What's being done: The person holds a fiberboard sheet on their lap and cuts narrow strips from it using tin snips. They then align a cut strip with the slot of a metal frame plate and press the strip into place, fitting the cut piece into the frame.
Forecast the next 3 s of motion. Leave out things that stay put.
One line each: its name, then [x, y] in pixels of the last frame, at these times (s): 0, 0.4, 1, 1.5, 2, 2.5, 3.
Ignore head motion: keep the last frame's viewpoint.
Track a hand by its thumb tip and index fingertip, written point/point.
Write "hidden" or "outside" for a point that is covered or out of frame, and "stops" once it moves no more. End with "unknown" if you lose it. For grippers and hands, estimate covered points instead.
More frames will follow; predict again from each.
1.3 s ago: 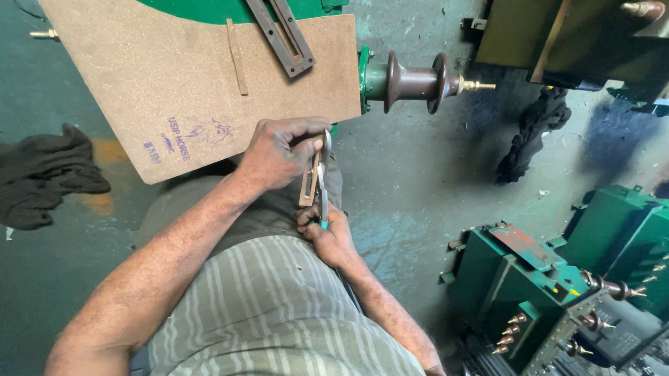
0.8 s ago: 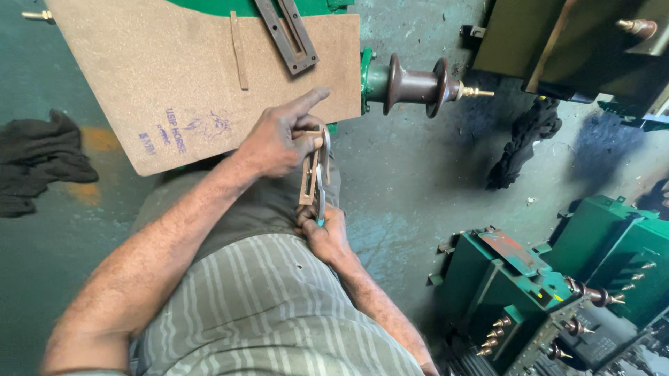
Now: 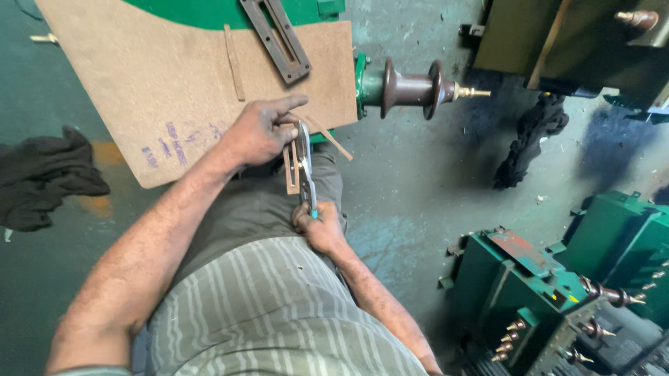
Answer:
tin snips with teal handles: [307, 175] [296, 112] [279, 112] [273, 97] stops
slotted fiberboard strip: [291, 163] [244, 104] [271, 88] [285, 29] [279, 27] [279, 29] [287, 46]
left hand: [297, 128]/[309, 94] [225, 92]/[207, 41] [257, 62]/[257, 28] outside outside outside [293, 13]/outside
right hand: [298, 218]/[295, 222] [294, 144]/[300, 134] [270, 105]/[286, 67] [275, 19]/outside [280, 35]/outside [285, 26]/outside [284, 35]/[299, 12]

